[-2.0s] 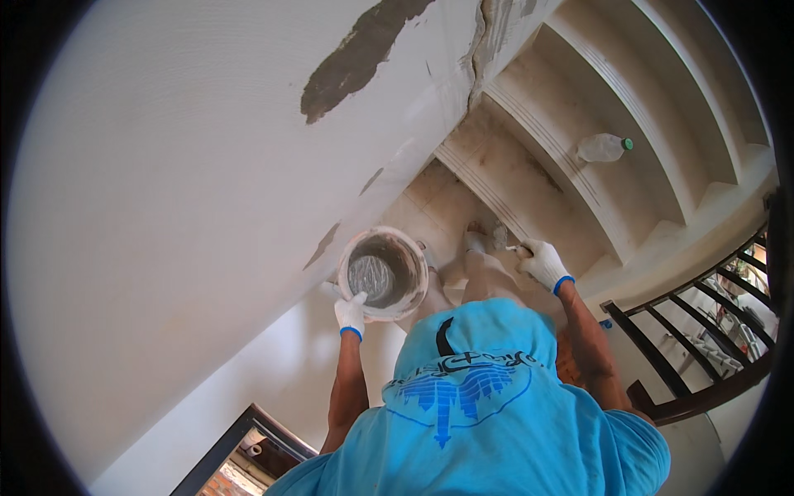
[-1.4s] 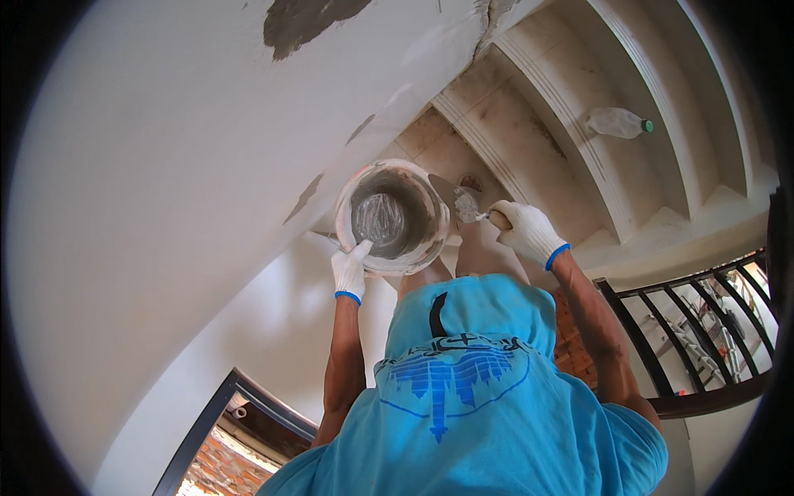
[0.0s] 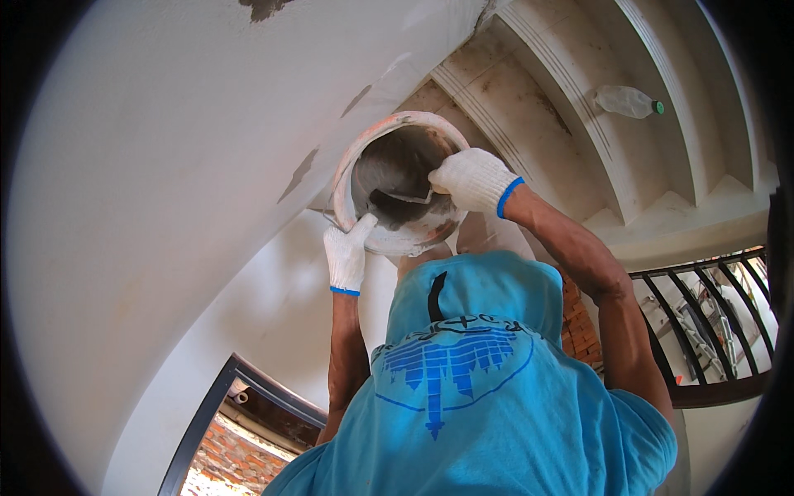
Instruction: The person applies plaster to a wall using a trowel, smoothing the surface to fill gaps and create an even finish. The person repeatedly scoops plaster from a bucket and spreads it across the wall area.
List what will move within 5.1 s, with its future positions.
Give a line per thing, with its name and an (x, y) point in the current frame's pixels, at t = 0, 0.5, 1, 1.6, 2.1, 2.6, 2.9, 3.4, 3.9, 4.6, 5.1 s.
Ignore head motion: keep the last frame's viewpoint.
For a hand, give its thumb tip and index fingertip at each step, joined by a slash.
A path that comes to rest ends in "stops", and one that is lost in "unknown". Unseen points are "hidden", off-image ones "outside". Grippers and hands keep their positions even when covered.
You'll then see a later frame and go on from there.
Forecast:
pale pink plaster bucket: (401, 184) (405, 184) (400, 178) (387, 190) (382, 181) (370, 188) (357, 199) (358, 207) (320, 257) (319, 270) (315, 280)
pointed trowel with wooden handle: (409, 203) (403, 200) (396, 205) (431, 198) (432, 175) (450, 143) (426, 154) (420, 174) (437, 158) (446, 148) (451, 154)
left hand: (370, 217)/(366, 226) (375, 217)/(368, 219) (373, 208)/(364, 211) (357, 222)/(360, 232) (349, 216)/(347, 208) (348, 227)/(347, 216) (346, 238)/(345, 221) (347, 244)/(343, 229) (319, 291)/(321, 277) (313, 296)/(315, 286) (311, 306)/(314, 298)
right hand: (455, 191)/(446, 187) (440, 196)/(442, 192) (438, 211)/(432, 209) (487, 229)/(462, 215) (473, 227)/(460, 200) (468, 205)/(460, 178) (463, 207)/(454, 176) (457, 218)/(446, 193) (460, 197)/(457, 177) (453, 190)/(452, 172) (465, 193)/(462, 177)

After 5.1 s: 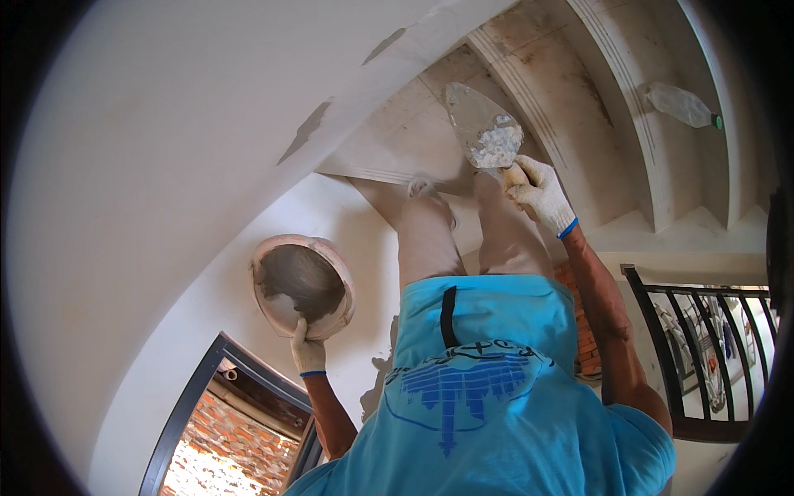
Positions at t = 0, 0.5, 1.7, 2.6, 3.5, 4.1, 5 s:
pale pink plaster bucket: (303, 286) (306, 283) (308, 243) (299, 256) stops
pointed trowel with wooden handle: (491, 136) (492, 138) (482, 80) (445, 55) (418, 30) (402, 67) (413, 49)
left hand: (300, 321)/(302, 307) (298, 317)/(298, 303) (296, 274)/(293, 255) (290, 289)/(280, 265) stops
right hand: (508, 191)/(503, 168) (504, 198)/(499, 171) (430, 144)/(453, 113) (409, 131)/(437, 95) (377, 109)/(426, 75) (365, 140)/(412, 107) (376, 125)/(419, 87)

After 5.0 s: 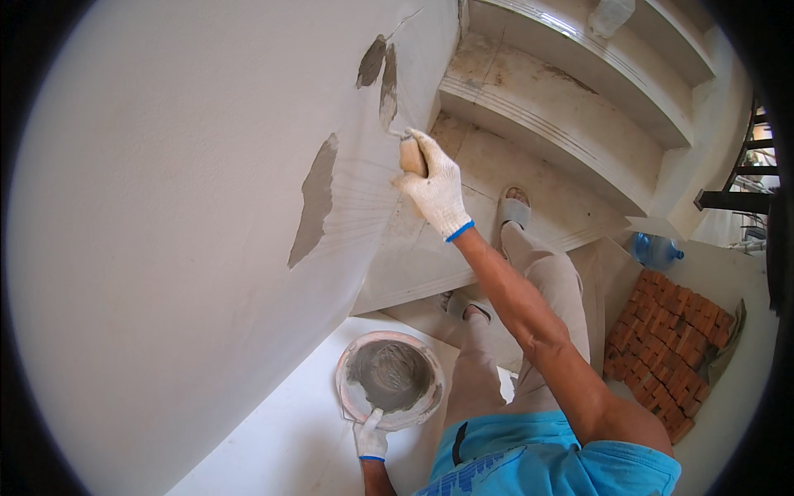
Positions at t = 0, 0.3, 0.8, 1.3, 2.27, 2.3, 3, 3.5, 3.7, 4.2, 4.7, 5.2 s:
pointed trowel with wooden handle: (388, 103) (383, 90) (389, 92) (364, 119) (353, 146) (355, 153) (369, 106) (365, 105) (353, 143) (381, 91) (376, 107) (356, 149)
right hand: (396, 180)/(411, 132) (396, 158)/(411, 114) (405, 157)/(417, 114) (385, 189)/(394, 141) (377, 215)/(386, 166) (378, 221)/(387, 173) (385, 179)/(397, 134) (378, 177)/(392, 132) (377, 212)/(384, 165) (393, 155)/(407, 122) (394, 169)/(403, 137) (387, 199)/(391, 169)

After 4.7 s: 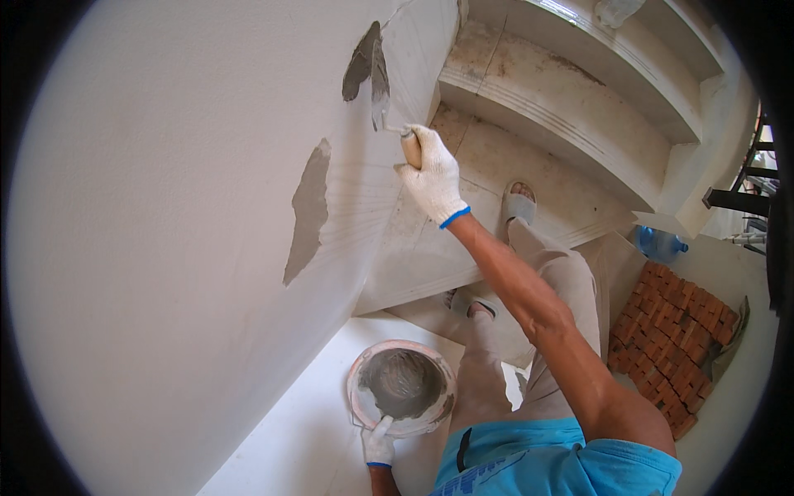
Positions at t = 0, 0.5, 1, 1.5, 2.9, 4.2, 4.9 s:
pointed trowel with wooden handle: (380, 97) (357, 144) (357, 141) (354, 124) (361, 97) (349, 146) (333, 191)
right hand: (400, 166)/(410, 131) (393, 199)/(396, 166) (386, 198)/(387, 166) (373, 186)/(380, 152) (389, 157)/(393, 127) (390, 191)/(386, 164) (362, 241)/(363, 212)

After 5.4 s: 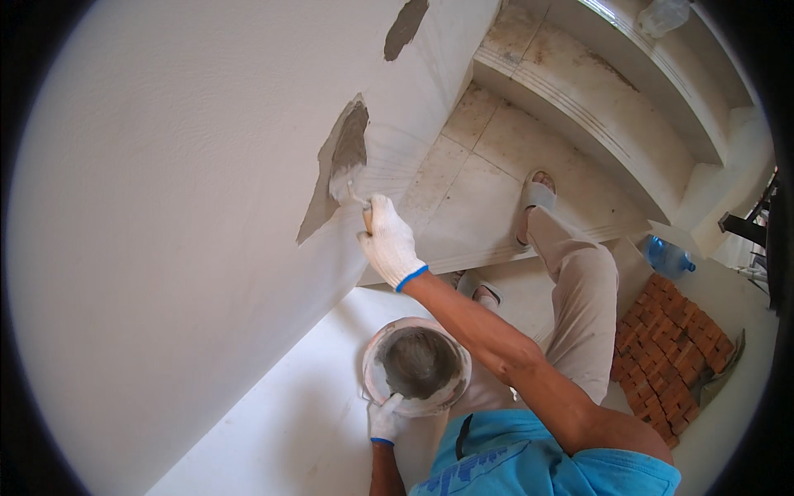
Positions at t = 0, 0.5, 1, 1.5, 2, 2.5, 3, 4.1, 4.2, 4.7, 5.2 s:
pointed trowel with wooden handle: (349, 167) (358, 157) (360, 170) (354, 185) (363, 195) (405, 77) (387, 133) (403, 64) (390, 91) (432, 63) (424, 44)
right hand: (363, 232)/(369, 202) (370, 225)/(381, 194) (375, 235)/(382, 205) (367, 249)/(378, 218) (384, 255)/(389, 227) (409, 146)/(421, 118) (406, 191)/(412, 164) (417, 125)/(430, 99) (413, 147)/(420, 120) (443, 123)/(452, 98) (431, 105)/(444, 80)

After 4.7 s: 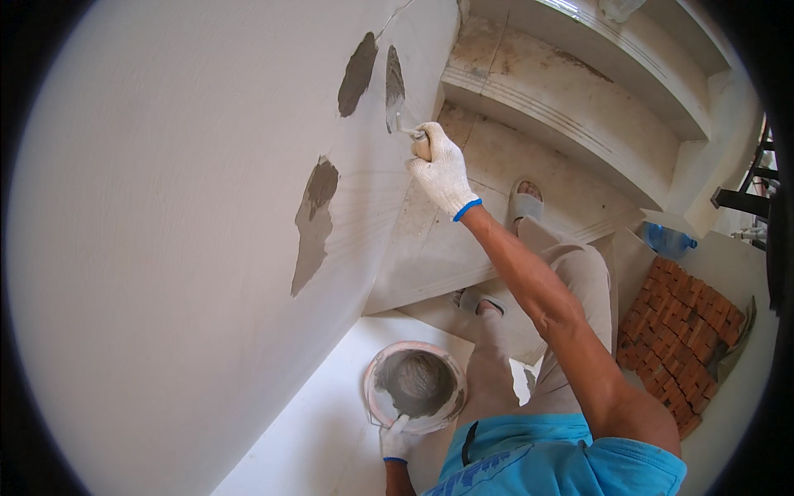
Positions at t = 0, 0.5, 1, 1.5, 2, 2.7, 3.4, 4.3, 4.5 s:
pointed trowel with wooden handle: (396, 102) (386, 84) (401, 106) (417, 64) (414, 69) (414, 72) (401, 69) (405, 79) (409, 60)
right hand: (415, 159)/(419, 133) (401, 143)/(410, 116) (416, 167)/(426, 140) (439, 119)/(442, 98) (443, 131)/(444, 104) (446, 131)/(442, 111) (431, 134)/(431, 105) (432, 143)/(439, 128) (435, 124)/(440, 113)

